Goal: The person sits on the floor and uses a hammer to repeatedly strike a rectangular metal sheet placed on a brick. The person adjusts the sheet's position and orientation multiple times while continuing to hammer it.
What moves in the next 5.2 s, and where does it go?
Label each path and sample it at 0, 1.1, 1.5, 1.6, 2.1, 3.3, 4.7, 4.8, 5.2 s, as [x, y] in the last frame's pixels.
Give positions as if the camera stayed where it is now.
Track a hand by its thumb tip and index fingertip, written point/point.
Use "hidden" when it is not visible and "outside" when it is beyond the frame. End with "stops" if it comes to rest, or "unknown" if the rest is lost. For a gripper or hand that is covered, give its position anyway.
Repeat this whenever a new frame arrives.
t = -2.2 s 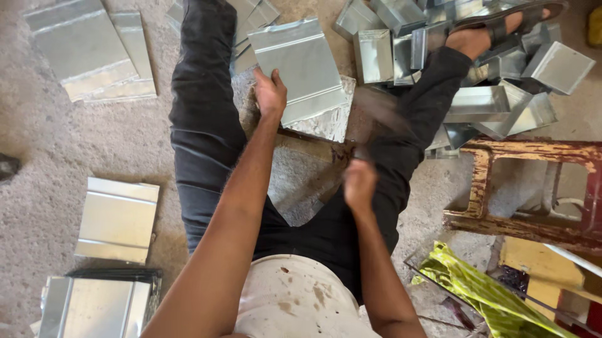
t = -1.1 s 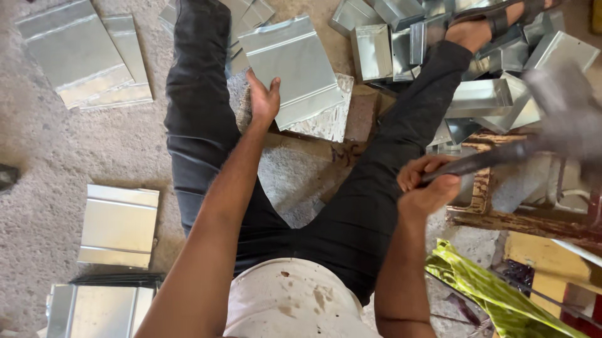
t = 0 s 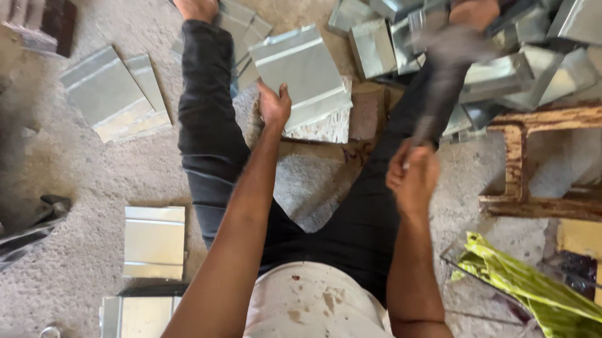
ball-peen hammer: [437, 94] [344, 126] [520, 207] [393, 135] [533, 214] [495, 149] [515, 204] [493, 223] [375, 104]
rectangular grooved metal sheet: [299, 78] [300, 66] [308, 72] [308, 73] [308, 69] [312, 64] stops
left hand: [283, 85]/[260, 75] [287, 78]/[265, 66] [292, 78]/[268, 67] [292, 79]/[269, 67] [294, 77]/[269, 65] [292, 71]/[271, 60] [293, 69]/[272, 63] stops
right hand: [420, 150]/[401, 155] [352, 159]/[349, 166] [431, 193]/[418, 171] [372, 169]/[369, 164] [467, 213]/[445, 180] [437, 187]/[421, 165] [443, 213]/[421, 185] [400, 202]/[391, 182] [371, 168]/[363, 170]

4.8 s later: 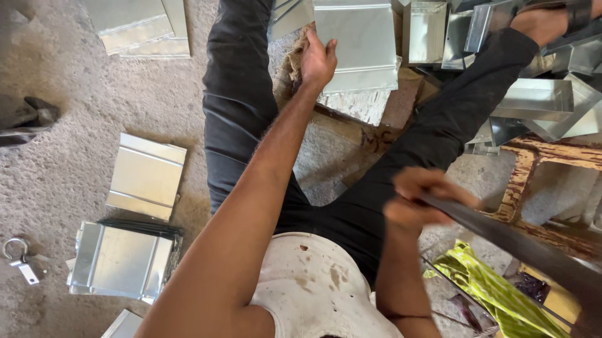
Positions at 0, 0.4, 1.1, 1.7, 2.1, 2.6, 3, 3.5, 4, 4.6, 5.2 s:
ball-peen hammer: [522, 249] [428, 103] [389, 122] [395, 116] [405, 130] [407, 133] [399, 121] [370, 121] [397, 110] [377, 107] [416, 114]
rectangular grooved metal sheet: [355, 40] [356, 38] [354, 42] [340, 39] [313, 63] [325, 90] [326, 90] [322, 41] [320, 40] [321, 32] [322, 43]
left hand: [334, 42]/[315, 31] [333, 37]/[317, 26] [329, 31]/[309, 19] [327, 49]/[301, 30] [301, 64]/[277, 43] [349, 60]/[355, 35] [302, 86]/[273, 62] [295, 30]/[268, 4] [292, 30]/[265, 4] [292, 28]/outside [292, 33]/[267, 6]
right hand: [432, 208]/[423, 186] [404, 166]/[391, 166] [380, 162]/[367, 159] [389, 144]/[380, 149] [391, 142]/[383, 146] [389, 145]/[386, 152] [379, 148]/[380, 145] [362, 155]/[360, 157] [391, 157]/[376, 159] [379, 144]/[371, 151] [395, 149]/[389, 148]

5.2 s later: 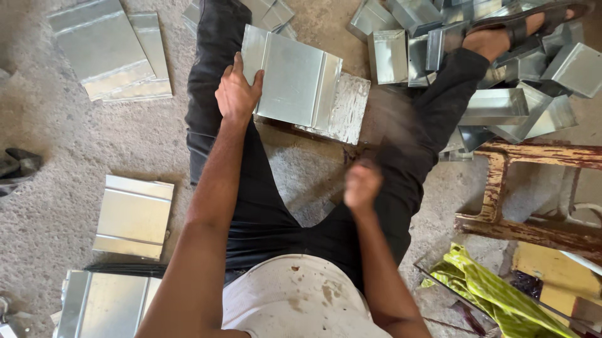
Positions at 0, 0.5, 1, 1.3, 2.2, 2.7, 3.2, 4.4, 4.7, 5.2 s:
ball-peen hammer: [380, 133] [551, 259] [496, 118] [464, 206] [354, 125] [408, 142] [507, 141] [421, 123] [398, 88] [392, 101]
rectangular grooved metal sheet: [290, 79] [293, 85] [290, 91] [288, 99] [288, 103] [290, 102] [293, 103] [292, 100] [293, 95] [293, 102]
left hand: [261, 73]/[235, 51] [264, 79]/[242, 57] [260, 82]/[236, 61] [264, 87]/[239, 70] [265, 84]/[238, 81] [267, 86]/[239, 83] [270, 89]/[242, 81] [271, 85]/[244, 80] [270, 84]/[242, 78] [269, 82]/[242, 75]
right hand: [366, 168]/[361, 167] [498, 237]/[477, 198] [442, 176]/[421, 167] [400, 198]/[391, 183] [364, 164]/[352, 171] [394, 175]/[376, 169] [442, 177]/[415, 169] [390, 156]/[376, 156] [393, 146]/[380, 156] [387, 150]/[374, 160]

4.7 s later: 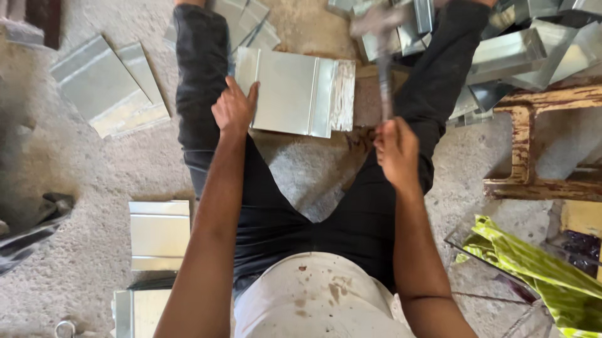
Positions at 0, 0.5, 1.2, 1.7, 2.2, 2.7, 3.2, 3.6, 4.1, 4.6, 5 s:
ball-peen hammer: [384, 64] [381, 79] [383, 92] [399, 92] [462, 94] [453, 99] [395, 99] [347, 124] [371, 131] [435, 138] [427, 108]
rectangular grooved metal sheet: [284, 92] [286, 99] [286, 96] [286, 90] [284, 88] [286, 87] [283, 86] [282, 87] [283, 84] [276, 77] [277, 78]
left hand: [258, 86]/[231, 86] [258, 85]/[231, 83] [257, 85]/[230, 84] [258, 83]/[230, 84] [258, 80]/[232, 83] [259, 79]/[232, 82] [257, 82]/[226, 81] [255, 78]/[227, 80] [253, 77]/[226, 82] [249, 71]/[221, 76] [250, 72]/[224, 79]
right hand: [389, 128]/[379, 140] [383, 133]/[374, 146] [372, 140]/[366, 149] [378, 145]/[368, 152] [404, 152]/[389, 154] [416, 164]/[399, 165] [386, 168]/[376, 174] [358, 162]/[358, 171] [366, 173]/[365, 174] [385, 176]/[376, 172] [401, 173]/[390, 179]

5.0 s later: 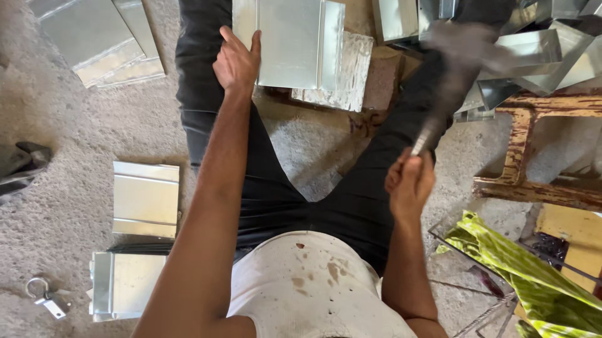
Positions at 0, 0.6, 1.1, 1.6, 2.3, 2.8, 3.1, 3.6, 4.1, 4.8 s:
ball-peen hammer: [449, 92] [451, 86] [395, 86] [362, 84] [369, 77] [372, 63] [363, 63] [362, 85] [376, 94] [383, 104]
rectangular grooved metal sheet: [287, 42] [287, 43] [289, 50] [291, 44] [292, 48] [290, 54] [291, 51] [289, 38] [281, 18] [307, 65]
left hand: [258, 31]/[229, 37] [258, 34]/[230, 38] [261, 41]/[234, 46] [263, 37]/[236, 42] [264, 39]/[237, 44] [264, 45]/[238, 50] [265, 41]/[238, 45] [260, 35]/[226, 32] [245, 39]/[234, 34] [291, 84]/[262, 65]
right hand: [412, 156]/[398, 162] [407, 151]/[392, 153] [380, 137]/[372, 143] [372, 123]/[373, 123] [372, 121]/[370, 124] [378, 103]/[372, 115] [373, 96]/[376, 102] [369, 135]/[364, 144] [374, 125]/[366, 123] [370, 135]/[369, 128]

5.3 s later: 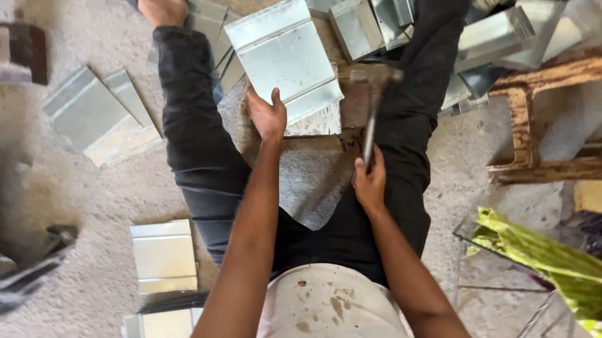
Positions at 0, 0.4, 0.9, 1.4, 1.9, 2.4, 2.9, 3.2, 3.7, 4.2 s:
ball-peen hammer: [374, 108] [345, 141] [351, 137] [354, 119] [357, 119] [351, 118] [340, 119] [351, 112] [319, 118] [356, 107]
left hand: [276, 92]/[252, 86] [282, 85]/[257, 81] [279, 83]/[245, 77] [285, 80]/[254, 77] [282, 80]/[252, 78] [283, 76]/[254, 75] stops
right hand: [356, 158]/[368, 143] [343, 148]/[340, 154] [347, 135]/[347, 127] [349, 136]/[363, 114] [348, 139]/[363, 115] [342, 139]/[358, 117] [341, 133]/[351, 111] [343, 138]/[356, 115] [324, 138]/[329, 117] [348, 130]/[358, 110]

